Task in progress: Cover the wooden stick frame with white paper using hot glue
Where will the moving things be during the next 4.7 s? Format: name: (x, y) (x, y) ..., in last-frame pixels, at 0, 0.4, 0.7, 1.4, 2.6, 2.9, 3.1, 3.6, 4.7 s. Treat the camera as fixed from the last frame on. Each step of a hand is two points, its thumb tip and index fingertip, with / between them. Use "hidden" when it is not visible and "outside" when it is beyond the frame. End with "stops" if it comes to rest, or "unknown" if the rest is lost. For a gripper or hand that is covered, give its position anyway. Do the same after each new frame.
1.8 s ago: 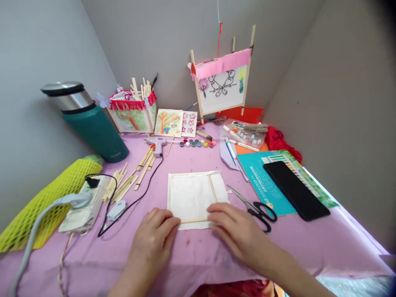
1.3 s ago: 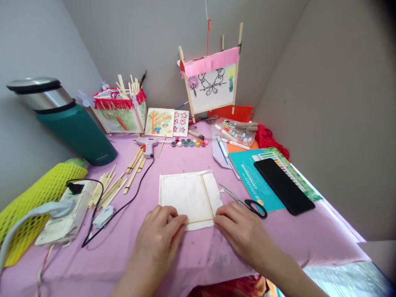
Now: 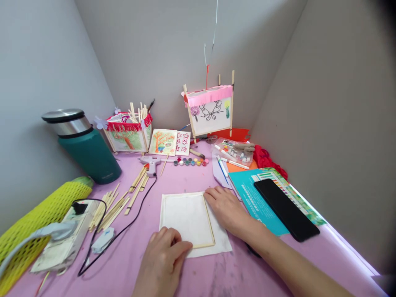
left hand: (184, 245)/(192, 249) (179, 250)/(188, 247) (156, 264)/(161, 259) (156, 261)/(163, 258) (158, 255)/(162, 253) (150, 251)/(153, 250) (157, 255)/(164, 252) (161, 247)/(163, 253) (158, 256)/(171, 249)
right hand: (213, 203)/(206, 201) (210, 209)/(201, 206) (180, 246)/(178, 248) (175, 247)/(176, 253) (175, 249)/(174, 248) (192, 227)/(189, 230) (192, 238)/(191, 245) (187, 243)/(190, 246) (166, 194)/(164, 195)

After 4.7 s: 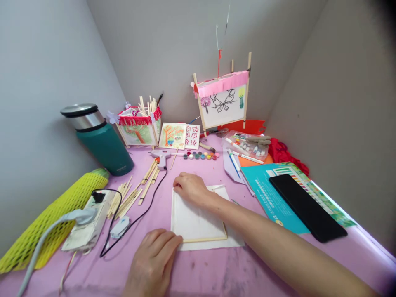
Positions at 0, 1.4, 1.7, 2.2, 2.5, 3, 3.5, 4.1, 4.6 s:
lilac hot glue gun: (161, 157) (161, 157) (161, 157) (161, 157) (161, 157) (161, 157) (161, 157) (158, 155) (155, 135)
left hand: (171, 246)/(183, 240) (172, 250)/(178, 240) (171, 249)/(177, 240) (163, 244)/(169, 238) (166, 246)/(174, 242) (166, 246)/(173, 241) (165, 246)/(174, 243) (162, 242)/(169, 239) (163, 246)/(170, 242)
right hand: (177, 187)/(175, 188) (261, 222)/(260, 224) (242, 198)/(238, 202) (236, 193)/(229, 192) (202, 257)/(200, 264) (186, 247)/(183, 252) (180, 240)/(180, 246) (154, 159)/(166, 160) (158, 148)/(163, 142)

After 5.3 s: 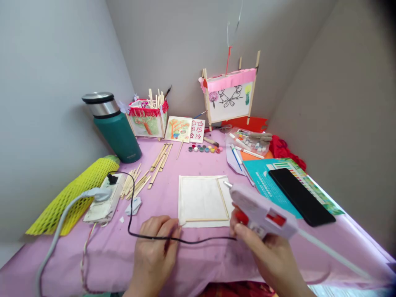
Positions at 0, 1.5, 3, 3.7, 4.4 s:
lilac hot glue gun: (263, 213) (204, 222) (212, 223) (223, 224) (231, 224)
right hand: (236, 222)/(233, 212) (200, 229)/(198, 256) (206, 228)/(208, 253) (218, 229)/(219, 251) (225, 231)/(227, 252)

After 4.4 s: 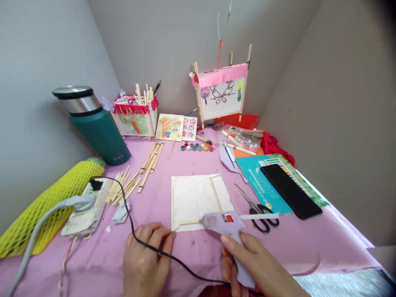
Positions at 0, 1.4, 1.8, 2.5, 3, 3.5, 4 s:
lilac hot glue gun: (226, 226) (247, 229) (255, 230) (255, 236) (186, 150) (157, 147) (158, 150)
left hand: (169, 233)/(170, 233) (171, 235)/(170, 231) (171, 235)/(169, 231) (171, 236)/(169, 232) (129, 213)/(138, 197) (128, 189)/(134, 193) (163, 232)/(165, 230)
right hand: (220, 234)/(223, 255) (240, 231)/(245, 264) (247, 232)/(251, 265) (248, 239)/(251, 276) (181, 151)/(184, 162) (159, 145)/(165, 149) (220, 228)/(218, 232)

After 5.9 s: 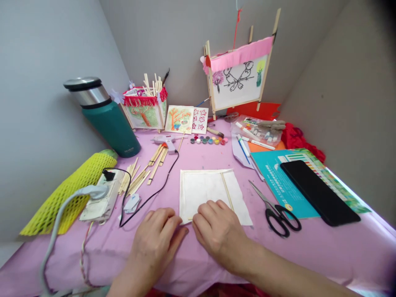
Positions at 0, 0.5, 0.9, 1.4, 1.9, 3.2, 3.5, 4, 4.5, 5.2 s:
white paper with wooden stick frame: (210, 196) (209, 189) (209, 187) (209, 187) (209, 187) (210, 189) (210, 189) (208, 193) stops
left hand: (181, 225)/(181, 222) (178, 223)/(184, 223) (177, 223)/(184, 222) (179, 222)/(186, 223) (179, 219)/(185, 220) (179, 218)/(183, 217) (179, 215)/(182, 216) (180, 214)/(181, 215) (193, 219)/(199, 212) (194, 212)/(196, 217)
right hand: (197, 221)/(199, 229) (193, 219)/(185, 213) (196, 209)/(183, 216) (194, 208)/(182, 213) (189, 215)/(184, 214) (188, 214)/(189, 218) (189, 213)/(187, 210) (213, 218)/(213, 211) (223, 220)/(226, 222) (222, 208)/(223, 214)

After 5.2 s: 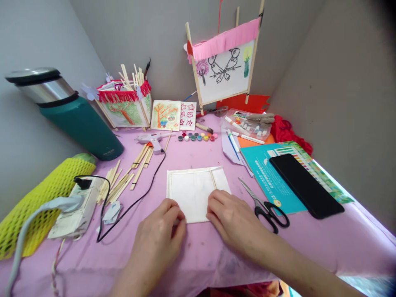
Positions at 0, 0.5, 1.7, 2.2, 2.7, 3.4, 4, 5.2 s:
left hand: (181, 218)/(183, 222) (190, 228)/(200, 221) (205, 232)/(211, 214) (203, 231)/(211, 214) (175, 238)/(187, 227) (182, 228)/(191, 218) (169, 225)/(176, 222) (174, 224)/(186, 221)
right hand: (211, 210)/(211, 217) (210, 211)/(211, 215) (223, 218)/(220, 222) (218, 217)/(219, 223) (212, 223)/(208, 227) (203, 219)/(201, 224) (188, 224)/(188, 229) (217, 219)/(212, 227)

